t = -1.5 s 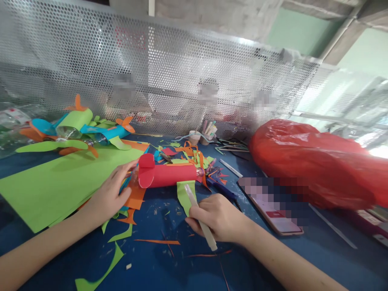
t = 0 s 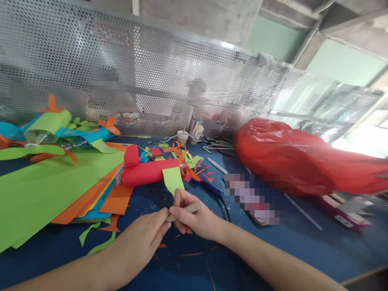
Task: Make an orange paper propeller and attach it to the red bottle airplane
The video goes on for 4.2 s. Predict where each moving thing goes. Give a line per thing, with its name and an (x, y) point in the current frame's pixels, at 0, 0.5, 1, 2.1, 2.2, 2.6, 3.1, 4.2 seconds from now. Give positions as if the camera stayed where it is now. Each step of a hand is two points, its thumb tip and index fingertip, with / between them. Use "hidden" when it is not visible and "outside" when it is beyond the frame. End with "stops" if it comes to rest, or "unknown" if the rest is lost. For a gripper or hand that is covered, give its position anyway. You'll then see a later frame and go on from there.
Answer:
red bottle airplane with green wings: (152, 171) (152, 171) (152, 171) (152, 171) (152, 171) (151, 170) (155, 178) (154, 184)
white marker pen: (182, 213) (183, 214) (182, 213) (204, 189) (203, 181) (186, 196) (184, 223) (190, 199)
left hand: (170, 222)/(178, 227) (173, 224)/(183, 225) (171, 221)/(181, 218) (168, 220)/(162, 205) (160, 205)/(158, 196) (147, 188)/(155, 173) (154, 202)/(158, 189) (162, 225)/(172, 217)
right hand: (168, 208)/(178, 209) (167, 211)/(177, 211) (167, 212)/(177, 212) (201, 170)/(193, 185) (200, 170)/(192, 177) (181, 197)/(175, 196) (177, 218)/(172, 222) (183, 192)/(188, 196)

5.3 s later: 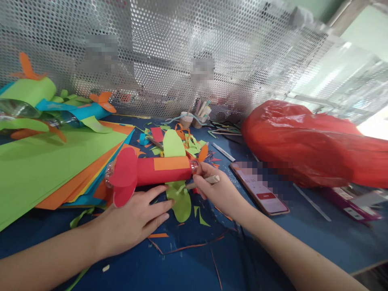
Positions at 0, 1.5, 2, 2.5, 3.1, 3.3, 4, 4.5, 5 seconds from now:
right hand: (196, 178)/(199, 182) (187, 179)/(192, 185) (187, 181)/(192, 186) (194, 182)/(199, 186) (196, 185)/(201, 189) (192, 186)/(196, 190) (186, 178)/(192, 184) (190, 171)/(198, 179) (191, 173)/(197, 181)

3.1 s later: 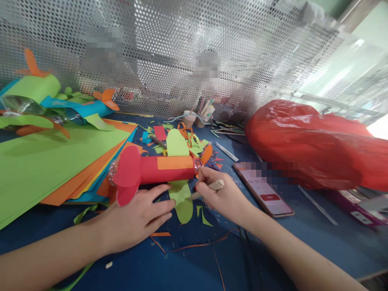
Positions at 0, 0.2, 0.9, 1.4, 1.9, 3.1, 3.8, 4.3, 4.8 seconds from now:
white marker pen: (206, 191) (202, 190) (200, 187) (205, 182) (202, 183) stops
right hand: (199, 185)/(205, 189) (195, 186)/(200, 189) (189, 177)/(196, 184) (193, 170)/(202, 179) (194, 172)/(200, 180) stops

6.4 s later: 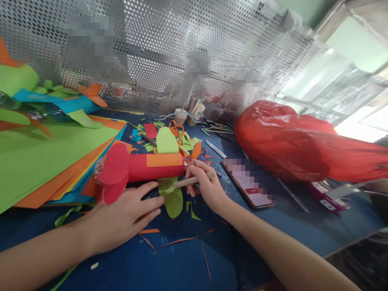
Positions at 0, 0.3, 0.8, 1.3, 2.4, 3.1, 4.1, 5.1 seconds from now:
right hand: (189, 166)/(188, 177) (186, 169)/(189, 178) (179, 170)/(187, 177) (177, 175)/(186, 178) stops

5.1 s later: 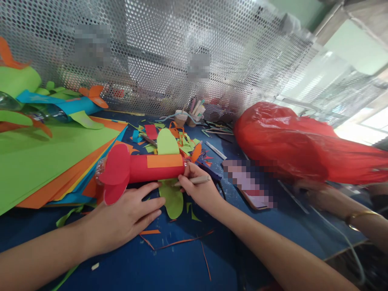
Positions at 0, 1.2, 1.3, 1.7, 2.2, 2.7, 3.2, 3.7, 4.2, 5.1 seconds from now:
white marker pen: (191, 182) (190, 183) (190, 183) (193, 181) (199, 185) (205, 179) (200, 182) (190, 183) (190, 187) (187, 186)
right hand: (178, 176)/(186, 180) (177, 177)/(186, 180) (179, 176)/(188, 179) (179, 175)/(187, 178) (195, 166)/(187, 182) (208, 156)/(191, 180) (192, 165)/(189, 177) (172, 177)/(185, 181) stops

